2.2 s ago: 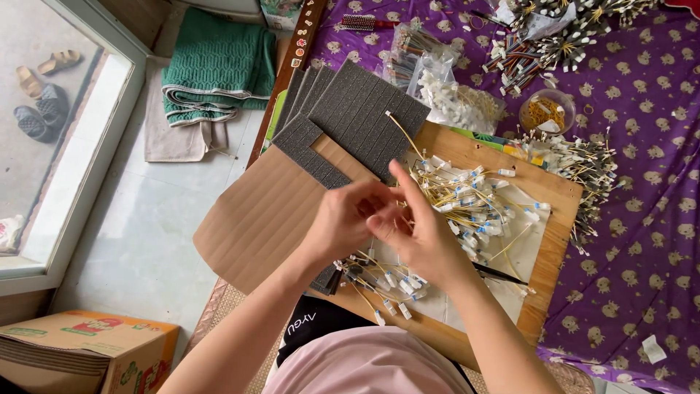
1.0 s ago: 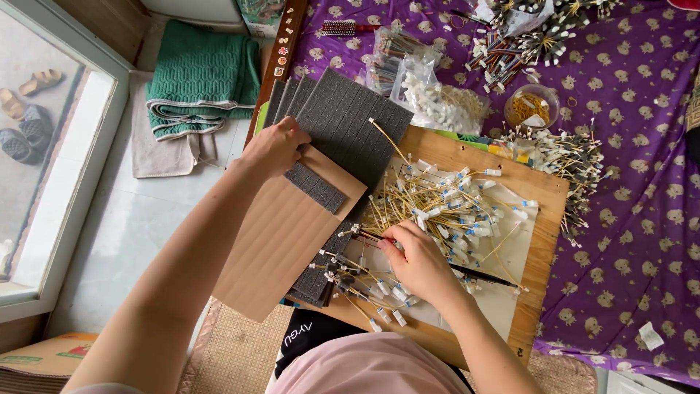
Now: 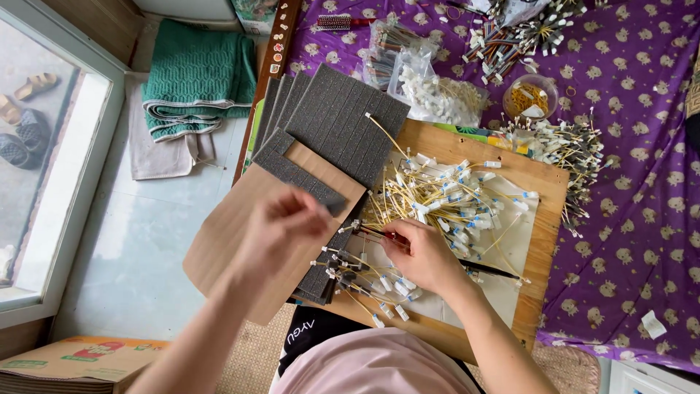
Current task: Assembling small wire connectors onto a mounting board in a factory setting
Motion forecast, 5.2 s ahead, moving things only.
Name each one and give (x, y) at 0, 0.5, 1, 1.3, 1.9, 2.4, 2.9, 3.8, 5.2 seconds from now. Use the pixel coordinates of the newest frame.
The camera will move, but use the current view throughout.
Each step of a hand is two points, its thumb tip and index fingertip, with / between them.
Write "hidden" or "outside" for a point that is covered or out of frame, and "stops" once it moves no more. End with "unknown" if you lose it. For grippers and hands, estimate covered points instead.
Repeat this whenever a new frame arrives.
yellow wire with white connectors: (383, 234) (385, 234) (385, 233) (384, 253) (390, 262) (392, 260) (357, 265) hidden hidden
yellow wire with white connectors: (389, 138) (389, 138) (389, 138) (389, 138) (389, 138) (389, 138) (389, 138) (400, 114) (388, 236)
small gray foam pad: (317, 213) (373, 239) (376, 239) (377, 241) (383, 253) (385, 256) hidden hidden hidden
small gray foam pad: hidden hidden hidden hidden hidden hidden (283, 141) (285, 141) (376, 239)
left hand: (323, 209)/(318, 207) (366, 251)/(362, 253) (373, 238)/(371, 248) (339, 226)/(381, 240) (353, 227)/(376, 226) (381, 268)/(378, 224) (369, 269)/(369, 261) (285, 162)/(294, 137) (371, 250)/(365, 251)
right hand: (382, 240)/(380, 234) (385, 243)/(383, 237) (388, 239)/(387, 237) (389, 254)/(389, 257) (395, 262)/(390, 262) (391, 262)/(397, 274) (400, 216)/(405, 235) (405, 127)/(395, 122) (392, 243)/(381, 229)

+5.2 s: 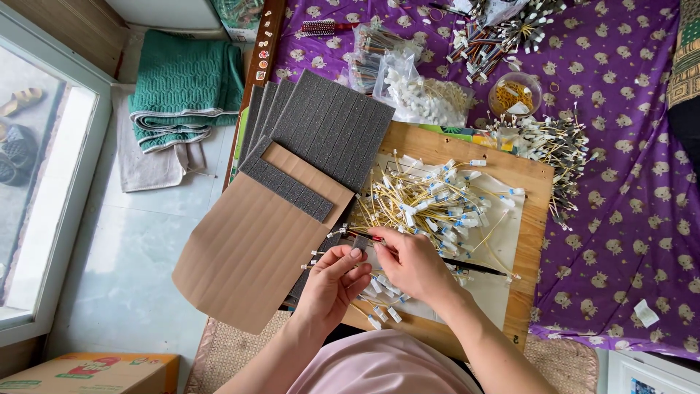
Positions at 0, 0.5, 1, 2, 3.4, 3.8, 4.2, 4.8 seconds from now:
yellow wire with white connectors: (374, 239) (375, 238) (384, 251) (378, 286) hidden hidden hidden hidden
yellow wire with white connectors: hidden hidden hidden hidden (451, 236) (363, 237) stops
small gray foam pad: (360, 243) (363, 242) (377, 253) (376, 288) hidden hidden hidden hidden
small gray foam pad: (260, 148) (260, 148) (260, 148) (260, 148) hidden (255, 158) (268, 141) (332, 245)
left hand: (358, 253)/(353, 255) (358, 242)/(361, 260) (376, 263)/(380, 232) (377, 295)/(380, 266) (261, 157)/(265, 141) (262, 165)/(254, 150) (270, 157)/(264, 146) (330, 252)/(328, 247)
right hand: (379, 246)/(367, 232) (375, 243)/(370, 242) (384, 251)/(383, 255) (390, 283)/(398, 301) (453, 234)/(442, 229) (366, 243)/(359, 235) (373, 240)/(362, 237) (372, 240)/(367, 231)

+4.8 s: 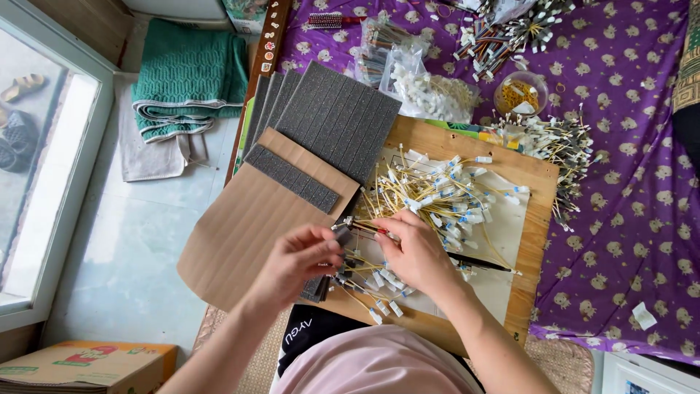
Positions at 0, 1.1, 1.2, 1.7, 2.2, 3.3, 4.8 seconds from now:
yellow wire with white connectors: (375, 229) (381, 224) (381, 237) (375, 247) (376, 261) hidden hidden
yellow wire with white connectors: (494, 250) (494, 250) (494, 250) (494, 250) (494, 250) (521, 226) (377, 232)
small gray foam pad: (342, 235) (378, 231) (376, 227) (374, 244) (377, 262) hidden hidden
small gray foam pad: (330, 202) (330, 202) (330, 202) (330, 202) (330, 202) hidden (366, 239)
left hand: (338, 243)/(336, 238) (351, 233)/(376, 256) (336, 217)/(374, 237) (358, 238)/(366, 218) (377, 274)/(374, 223) (334, 209)/(311, 210) (360, 249)/(356, 247)
right hand: (380, 233)/(375, 224) (383, 232)/(381, 235) (384, 239)/(380, 242) (385, 249)/(378, 251) (380, 262)/(380, 267) (539, 235)/(542, 234) (383, 239)/(375, 229)

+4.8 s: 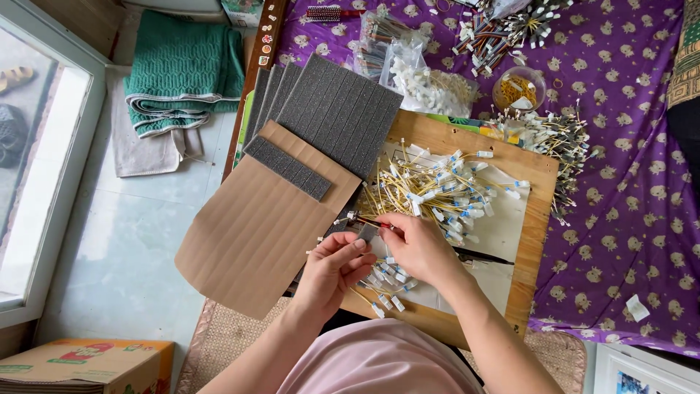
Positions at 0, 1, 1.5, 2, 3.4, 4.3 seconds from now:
yellow wire with white connectors: (381, 225) (384, 240) (386, 242) (391, 252) hidden hidden
yellow wire with white connectors: hidden hidden hidden hidden (383, 203) (397, 223)
small gray foam pad: (367, 233) (376, 238) (376, 232) (384, 250) hidden hidden
small gray foam pad: (323, 189) (323, 189) (323, 189) (323, 189) (312, 197) (367, 233)
left hand: (362, 243)/(357, 241) (351, 217)/(377, 231) (357, 219)/(370, 214) (388, 270)/(381, 206) (318, 212)/(311, 194) (361, 242)/(355, 241)
right hand: (385, 233)/(377, 223) (388, 241)/(389, 252) (392, 244)/(388, 251) (393, 252)/(396, 267) (383, 219)/(377, 219) (379, 231)/(381, 223)

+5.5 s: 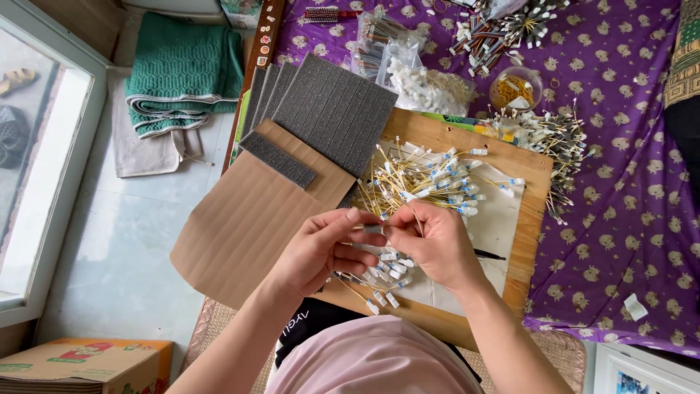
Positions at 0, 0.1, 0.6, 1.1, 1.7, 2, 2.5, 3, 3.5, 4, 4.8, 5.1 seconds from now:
yellow wire with white connectors: (394, 224) (393, 228) (380, 233) (355, 242) hidden hidden hidden hidden hidden hidden hidden hidden
yellow wire with white connectors: hidden hidden hidden hidden hidden (365, 221) (366, 222) (369, 219) (368, 221) (369, 222) (370, 234) (370, 238)
small gray foam pad: (307, 180) (307, 180) (307, 180) (307, 180) (307, 180) (306, 181) (305, 183) (330, 216) (359, 230) (360, 224) (361, 234) (360, 232)
left hand: (357, 215)/(377, 219) (370, 234)/(373, 223) (345, 210)/(362, 198) (360, 247)/(362, 229) (309, 195)/(316, 187) (300, 190)/(316, 176) (303, 192)/(311, 181) (317, 222)/(316, 212) (354, 237)/(350, 237) (361, 221)/(356, 231) (371, 243)/(365, 218) (339, 213)/(363, 216)
right hand: (385, 235)/(387, 230) (384, 234)/(385, 230) (383, 238)/(381, 237) (390, 215)/(375, 222) (373, 225)/(372, 205) (368, 226)/(371, 201) (376, 222)/(372, 193) (373, 226)/(368, 212) (377, 227)/(369, 217) (374, 229)/(369, 216) (379, 236)/(375, 241) (376, 240)/(372, 238)

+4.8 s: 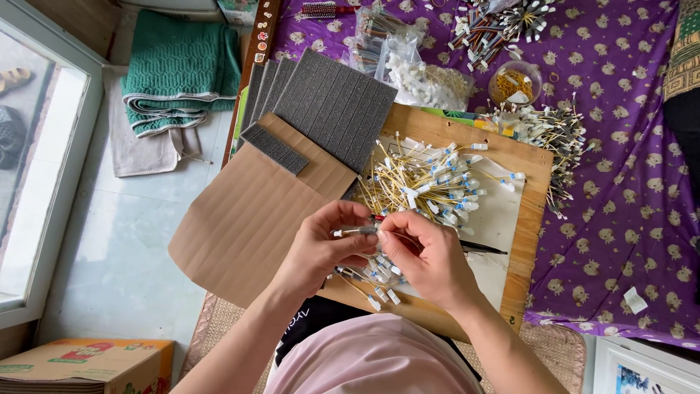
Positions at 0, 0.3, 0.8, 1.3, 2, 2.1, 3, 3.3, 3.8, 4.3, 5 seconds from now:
yellow wire with white connectors: (374, 230) (374, 234) (374, 234) (359, 245) hidden hidden hidden hidden hidden hidden hidden
yellow wire with white connectors: hidden hidden hidden hidden (395, 171) (400, 171) (390, 193) (373, 202) (380, 216) (385, 214) (387, 216)
small gray foam pad: (301, 164) (301, 164) (301, 164) (301, 164) (301, 164) (301, 164) (292, 187) (292, 188) (335, 211) (361, 223) (368, 224)
left hand: (375, 239)/(369, 215) (342, 210)/(366, 212) (371, 255)/(370, 196) (365, 247)/(361, 230) (299, 188)/(307, 177) (293, 173)/(302, 160) (301, 202)/(288, 185) (303, 201)/(288, 184) (326, 220)/(318, 197) (357, 232)/(352, 233) (364, 233)/(357, 235)
right hand: (383, 232)/(379, 237) (380, 236)/(376, 234) (382, 237)/(385, 246) (391, 238)/(382, 239) (407, 178)/(401, 177) (411, 170)/(405, 175) (406, 193)/(400, 200) (385, 204)/(381, 210) (388, 224)/(390, 214) (388, 225)/(384, 217) (389, 226)/(383, 219)

